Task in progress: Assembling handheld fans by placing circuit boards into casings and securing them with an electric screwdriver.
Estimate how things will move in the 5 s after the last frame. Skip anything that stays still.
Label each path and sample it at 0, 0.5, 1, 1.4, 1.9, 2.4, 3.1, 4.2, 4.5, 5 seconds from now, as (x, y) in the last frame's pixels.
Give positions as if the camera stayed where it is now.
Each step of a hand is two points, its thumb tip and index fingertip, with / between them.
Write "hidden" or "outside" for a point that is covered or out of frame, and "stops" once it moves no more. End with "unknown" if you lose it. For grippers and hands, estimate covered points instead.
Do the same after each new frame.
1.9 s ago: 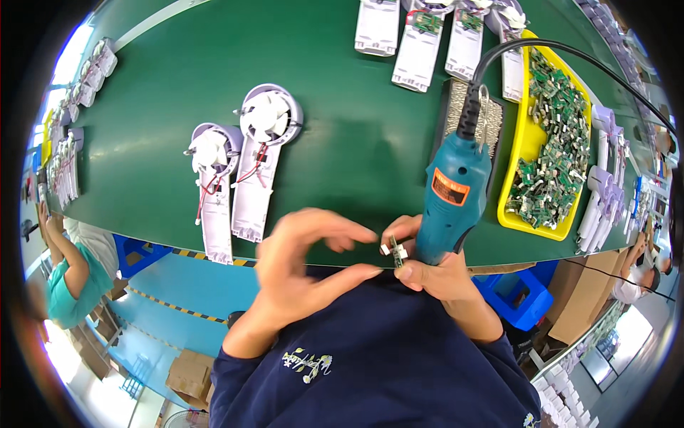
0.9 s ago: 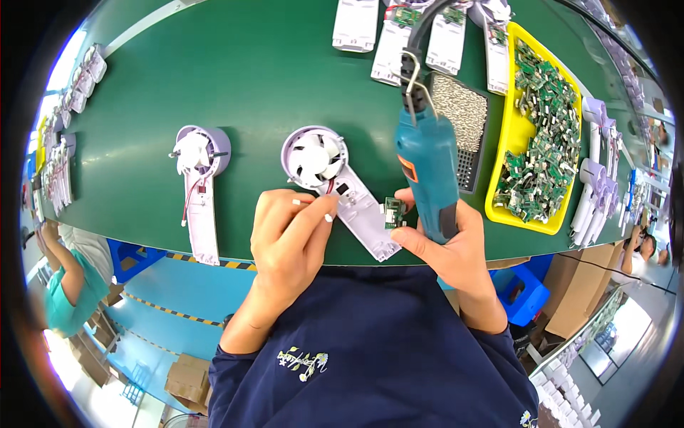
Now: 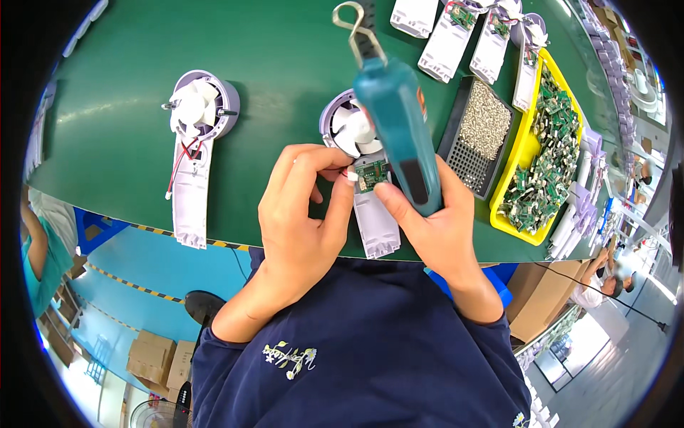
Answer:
teal electric screwdriver: (398, 134) (392, 121) (380, 121) (374, 122) (420, 127) (582, 270) (577, 253) (535, 306) (553, 314) (630, 201)
lilac handheld fan casing: (368, 173) (362, 173) (360, 176) (359, 178) (356, 175) (361, 171) (375, 170) (401, 176) (403, 174) (323, 33)
small green circuit board: (371, 174) (362, 179) (360, 182) (358, 183) (356, 181) (360, 177) (372, 176) (406, 181) (405, 179) (321, 24)
left hand: (342, 174)/(343, 161) (337, 177)/(349, 161) (336, 179)/(345, 164) (338, 175)/(345, 164) (346, 196)/(349, 166) (351, 192)/(357, 163) (363, 191)/(369, 162) (388, 189)/(399, 165) (388, 186)/(397, 161) (323, 35)/(319, 14)
right hand: (378, 192)/(395, 162) (370, 181)/(380, 168) (365, 182)/(375, 172) (365, 185)/(373, 173) (405, 187)/(409, 165) (570, 325)/(577, 237) (566, 300)/(549, 209) (524, 356)/(503, 256) (540, 357)/(536, 272) (628, 221)/(603, 187)

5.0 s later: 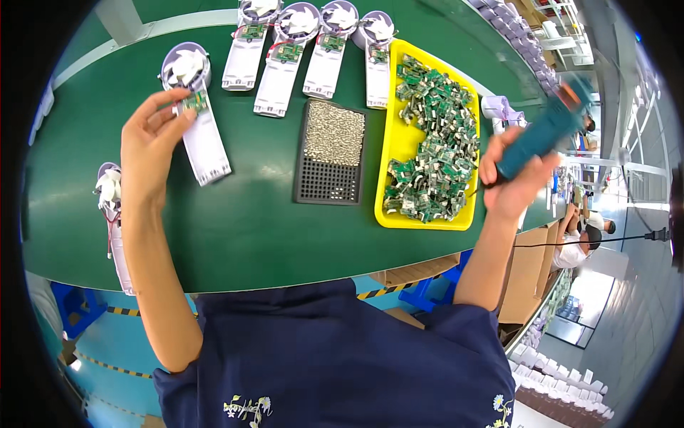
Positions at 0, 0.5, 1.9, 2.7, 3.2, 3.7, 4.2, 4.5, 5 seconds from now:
teal electric screwdriver: (540, 134) (407, 86) (334, 187) (351, 209) (350, 192) (332, 193) (306, 189) (297, 180) (225, 205)
lilac handheld fan casing: (197, 110) (212, 60) (215, 65) stops
lilac handheld fan casing: (114, 223) (114, 223) (114, 223) (114, 223) (114, 223) (191, 228) (210, 227) (214, 227) (204, 238)
small green circuit board: (195, 103) (213, 49) (225, 44) stops
small green circuit board: hidden hidden (283, 247) (291, 271) (294, 252) (284, 250) (269, 239) (263, 229) (222, 239)
left hand: (191, 114)/(189, 96) (210, 56)/(212, 41) (269, 251)/(267, 231) (278, 288)/(270, 269) (198, 270)/(170, 239) (190, 256)/(172, 231) (222, 236)/(222, 209) (228, 239)/(226, 227) (195, 220)/(182, 220)
right hand: (545, 155)/(502, 138) (415, 120)/(425, 114) (289, 264)/(288, 214) (295, 293)/(289, 252) (292, 277)/(289, 234) (286, 270)/(285, 232) (272, 259)/(273, 226) (265, 252)/(268, 217) (236, 254)/(234, 215)

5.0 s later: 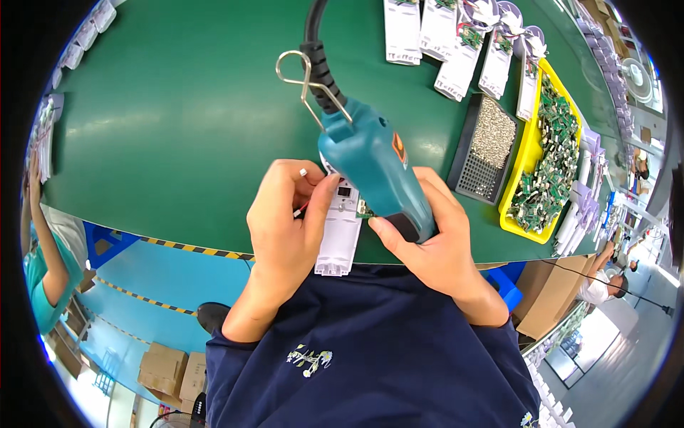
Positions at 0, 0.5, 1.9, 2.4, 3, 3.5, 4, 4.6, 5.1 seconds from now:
teal electric screwdriver: (376, 171) (351, 173) (356, 142) (598, 247) (583, 230) (584, 241) (551, 301) (549, 294) (578, 277)
lilac handheld fan casing: (342, 203) (354, 198) (348, 196) (374, 175) (414, 182) (415, 183) (422, 182) (426, 183) (304, 114)
small green circuit board: (364, 208) hidden (349, 200) (378, 180) (418, 187) (419, 189) (427, 186) (431, 186) (306, 111)
left hand: (329, 179)/(315, 177) (329, 184)/(323, 172) (341, 213)/(343, 189) (368, 192)/(373, 167) (407, 198)/(415, 176) (409, 197)/(417, 177) (416, 197)/(425, 174) (414, 197)/(427, 175) (301, 121)/(308, 92)
right hand: (377, 226)/(386, 186) (365, 223)/(376, 183) (365, 201)/(373, 181) (591, 291)/(580, 219) (578, 278)/(568, 200) (572, 289)/(567, 208) (541, 343)/(535, 270) (531, 337)/(519, 253) (573, 305)/(560, 254)

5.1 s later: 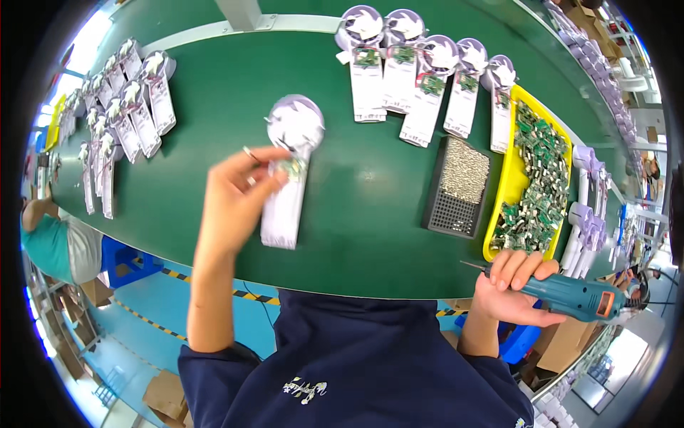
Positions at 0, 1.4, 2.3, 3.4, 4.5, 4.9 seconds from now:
teal electric screwdriver: (566, 294) (526, 157) (515, 247) (496, 227) (437, 234) (451, 228)
lilac handheld fan casing: (289, 171) (308, 59) stops
small green circuit board: (289, 169) (310, 52) stops
small green circuit board: hidden hidden (432, 284) (430, 266) (394, 278) (407, 266)
left hand: (285, 177)/(289, 153) (283, 86)/(266, 39) (414, 286)/(423, 269) (408, 274)/(422, 255) (387, 279)/(388, 271) (394, 275)/(394, 266)
right hand: (566, 325)/(540, 274) (527, 190)/(541, 177) (429, 285)/(455, 257) (431, 265)/(443, 248) (394, 291)/(392, 266) (407, 282)/(401, 256)

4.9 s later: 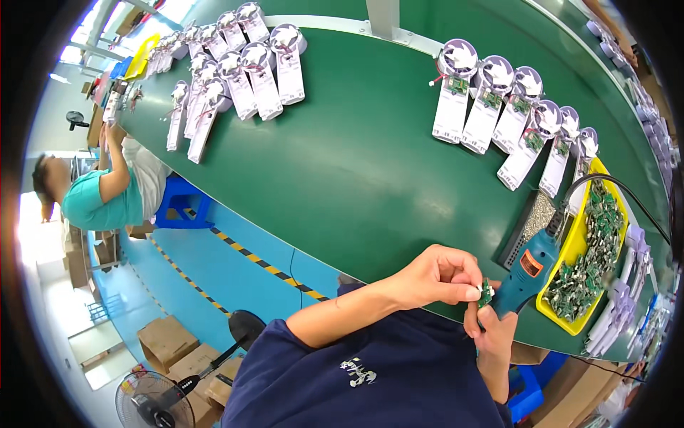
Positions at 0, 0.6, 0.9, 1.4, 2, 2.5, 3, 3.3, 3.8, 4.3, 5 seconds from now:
teal electric screwdriver: (526, 273) (516, 257) (516, 257) (513, 255) (502, 261) (499, 258) (501, 257) (498, 256) (497, 255) (494, 255) (488, 254)
lilac handheld fan casing: (287, 63) (293, 62) (301, 65) (359, 145) (390, 182) stops
lilac handheld fan casing: (262, 80) (268, 83) (264, 105) (316, 175) (336, 199) stops
lilac handheld fan casing: (238, 86) (240, 86) (243, 91) (282, 152) (311, 157) (298, 159) (291, 158) (293, 158) (297, 152) (301, 145) (304, 143)
small green circuit board: (484, 294) (480, 276) (482, 275) (477, 273) (467, 276) (465, 275) (467, 274) (464, 274) (463, 273) stops
left hand: (475, 298)/(478, 290) (301, 50)/(273, 32) (310, 73)/(294, 49) (366, 158)/(350, 120) (331, 177)/(322, 127) (292, 175)/(289, 142) (285, 168)/(291, 140) (293, 160)/(302, 145) (300, 151)/(307, 140) (310, 143)/(313, 131) (307, 127)/(307, 121)
right hand: (477, 308)/(478, 286) (481, 288)/(476, 270) (483, 287)/(476, 270) (475, 286)/(471, 270) (466, 289)/(465, 273) (463, 288)/(462, 273) stops

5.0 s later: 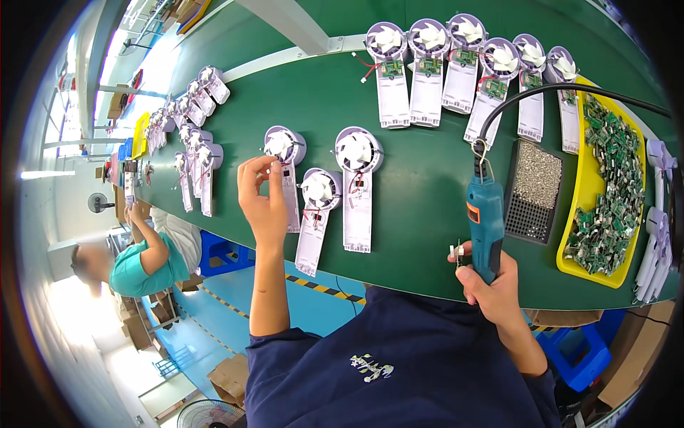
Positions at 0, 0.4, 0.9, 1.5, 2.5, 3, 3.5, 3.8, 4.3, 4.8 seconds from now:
teal electric screwdriver: (485, 227) (484, 226) (484, 226) (546, 233) (502, 221) (480, 211) (605, 276) (629, 281) (621, 272) (618, 278)
lilac handheld fan casing: (357, 187) (357, 187) (357, 187) (449, 238) (465, 250) (457, 250) (461, 248) (466, 242) stops
lilac handheld fan casing: (285, 177) (289, 174) (272, 156) (353, 186) stops
small green circuit board: (457, 253) (457, 252) (458, 252) (502, 254) (468, 253) (462, 252) (467, 251) (473, 246) stops
left hand: (277, 165)/(275, 160) (287, 168)/(285, 163) (257, 148)/(254, 142) (436, 233)/(443, 222) (455, 246)/(458, 234) (450, 247)/(455, 236) (456, 261)/(461, 240) (464, 253)/(469, 233) stops
right hand: (459, 269)/(460, 252) (458, 269)/(458, 251) (458, 268)/(460, 252) (498, 271)/(508, 243) (473, 261)/(490, 244) (468, 254)/(480, 246) (570, 317)/(557, 270) (627, 344)/(621, 247) (618, 332)/(599, 237) (609, 335)/(591, 236)

